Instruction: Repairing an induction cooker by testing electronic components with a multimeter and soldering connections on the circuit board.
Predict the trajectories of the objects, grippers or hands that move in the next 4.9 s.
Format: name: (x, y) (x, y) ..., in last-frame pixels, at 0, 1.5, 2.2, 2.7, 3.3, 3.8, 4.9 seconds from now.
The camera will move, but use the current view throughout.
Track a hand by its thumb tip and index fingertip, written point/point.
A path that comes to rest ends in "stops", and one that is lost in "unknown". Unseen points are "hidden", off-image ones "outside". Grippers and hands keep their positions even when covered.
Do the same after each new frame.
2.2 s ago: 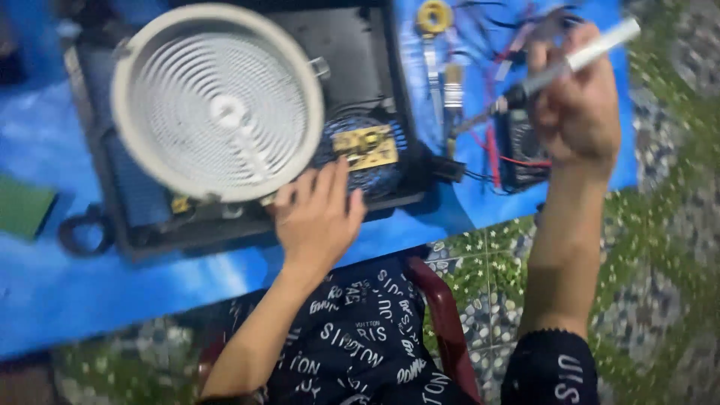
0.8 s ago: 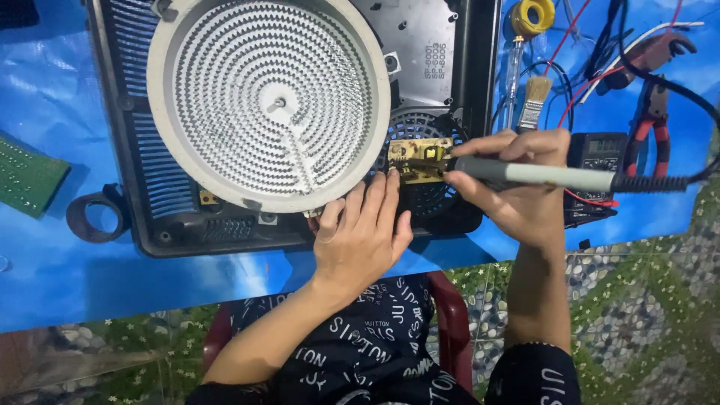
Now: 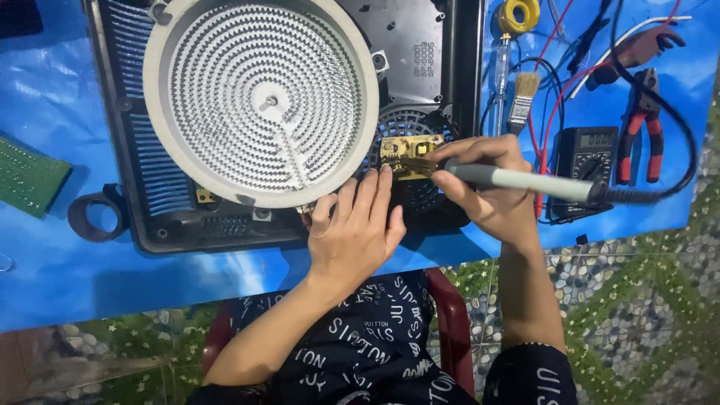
grey soldering iron: (515, 180) (519, 180) (567, 209) (540, 199) (536, 195) (553, 183) (524, 185)
small yellow circuit board: (411, 156) (409, 169) (418, 158) (416, 155) (415, 155) (416, 182) (412, 177)
left hand: (400, 208)/(387, 172) (399, 213)/(383, 183) (402, 122)/(383, 141) (402, 125)/(386, 134) (403, 126)/(390, 130) (400, 221)/(391, 204) (398, 214)/(384, 199)
right hand: (430, 169)/(458, 156) (450, 151)/(477, 155) (492, 177)/(526, 188) (472, 179)/(504, 188) (469, 180)/(502, 184) (483, 158)/(512, 164) (447, 166)/(483, 165)

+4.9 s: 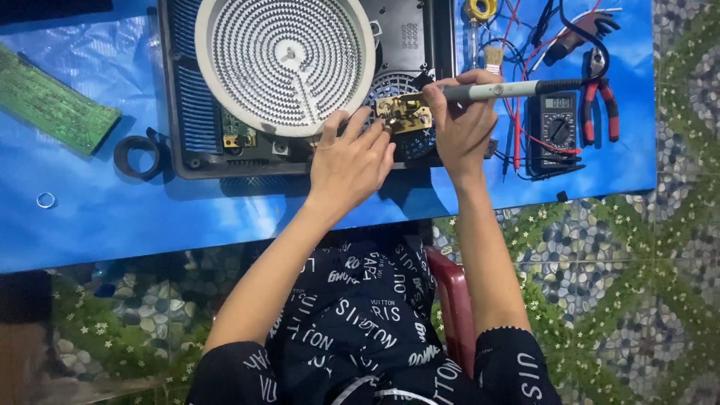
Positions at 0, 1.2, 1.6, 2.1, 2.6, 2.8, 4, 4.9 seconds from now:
grey soldering iron: (492, 91) (515, 101) (512, 103) (512, 105) (506, 100) (507, 100) (525, 111) (520, 107)
left hand: (393, 143)/(381, 135) (389, 142)/(388, 120) stops
right hand: (430, 83)/(458, 81) (466, 89)/(476, 92) (467, 88)/(475, 91) (465, 88)/(477, 92) (459, 86)/(476, 96) (461, 87)/(479, 95) (483, 88)/(497, 99) (477, 86)/(491, 97)

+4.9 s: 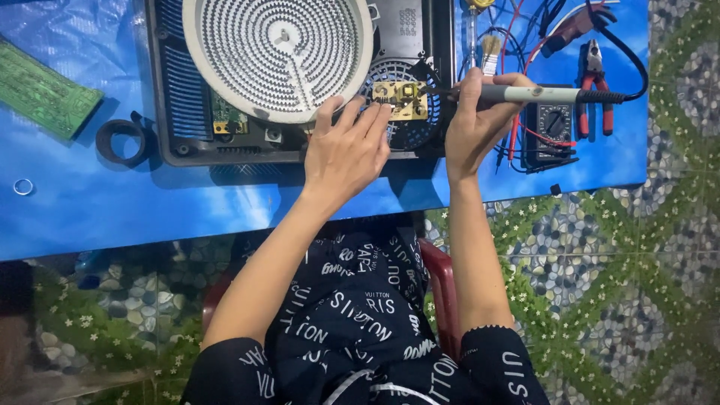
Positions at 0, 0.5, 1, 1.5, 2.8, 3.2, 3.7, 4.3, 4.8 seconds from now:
grey soldering iron: (521, 94) (517, 89) (524, 98) (521, 94) (513, 89) (546, 98) (554, 25) (499, 0) outside
left hand: (385, 131)/(386, 105) (383, 133)/(386, 106) (385, 131)/(386, 104) (384, 131)/(386, 106) (384, 131)/(387, 104) (386, 130)/(388, 102) (393, 120)/(397, 105) (333, 143)/(333, 126) (275, 174)/(271, 159)
right hand: (478, 72)/(492, 84) (473, 70)/(487, 83) (482, 74)/(498, 86) (479, 71)/(494, 83) (471, 70)/(488, 81) (501, 69)/(525, 76) (511, 31)/(538, 17) (470, 7)/outside (466, 17)/outside

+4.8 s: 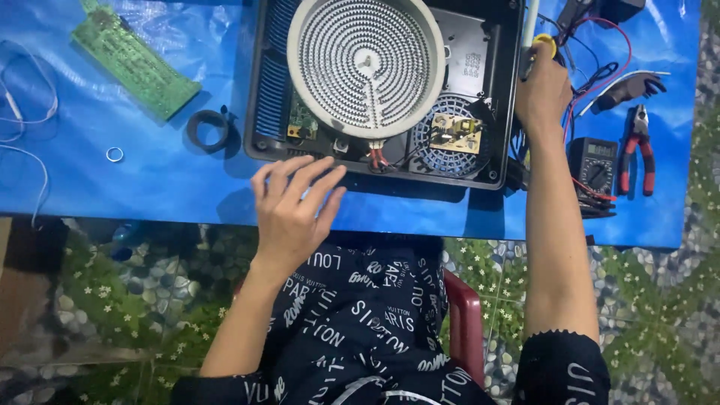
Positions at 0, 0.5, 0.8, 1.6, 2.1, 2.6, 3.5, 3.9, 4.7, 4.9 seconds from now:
grey soldering iron: (529, 34) (526, 95) stops
left hand: (341, 184)/(342, 170) (372, 171)/(370, 161) (377, 170)/(370, 166) (377, 166)/(381, 157) (386, 162)/(385, 150) (343, 132)/(349, 127) (333, 129)/(310, 97) (317, 97)/(293, 77) (328, 90)/(299, 63) (319, 84)/(291, 57)
right hand: (523, 71)/(532, 54) (471, 149)/(474, 128) (398, 170)/(400, 167) (397, 157)/(406, 159) (401, 156)/(403, 154) (390, 162)/(397, 155) (387, 160)/(391, 159) (387, 159)/(391, 160) (390, 155)/(394, 154) (387, 153)/(392, 152)

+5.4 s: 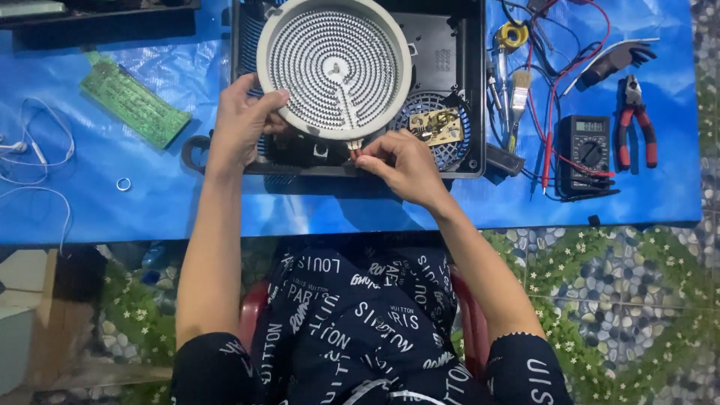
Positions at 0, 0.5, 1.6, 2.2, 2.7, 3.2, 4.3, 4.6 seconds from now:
small yellow circuit board: (435, 126) (435, 126) (435, 126) (435, 126) (435, 126) (439, 125) (431, 116) (428, 112)
left hand: (288, 92)/(282, 81) (287, 91)/(286, 78) (270, 77)/(257, 48) (269, 75)/(258, 45) (281, 79)/(245, 41) (429, 160)/(428, 136) (433, 146)/(423, 123) (431, 146)/(420, 121)
right hand: (359, 160)/(363, 163) (357, 156)/(362, 160) (380, 116)/(391, 110) (382, 114)/(396, 96) (392, 124)/(409, 91) (455, 119)/(457, 105) (445, 104)/(447, 97) (442, 98)/(441, 92)

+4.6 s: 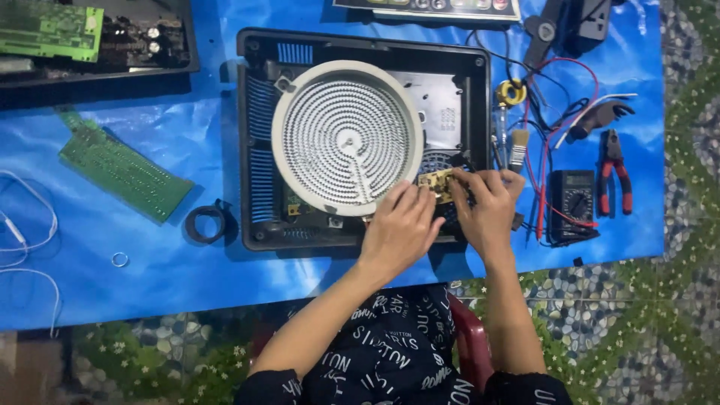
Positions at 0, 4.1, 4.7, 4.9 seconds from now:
small yellow circuit board: (439, 186) (447, 190) (455, 194) (454, 195)
circuit board with black capacitors: hidden (321, 25) (455, 98) (450, 101)
left hand: (444, 220)/(431, 194) (288, 12)/(300, 14) (465, 116)/(450, 121) (455, 118)/(438, 133)
right hand: (454, 174)/(453, 169) (462, 190)/(477, 169) (459, 200)/(474, 180) (460, 200)/(473, 180)

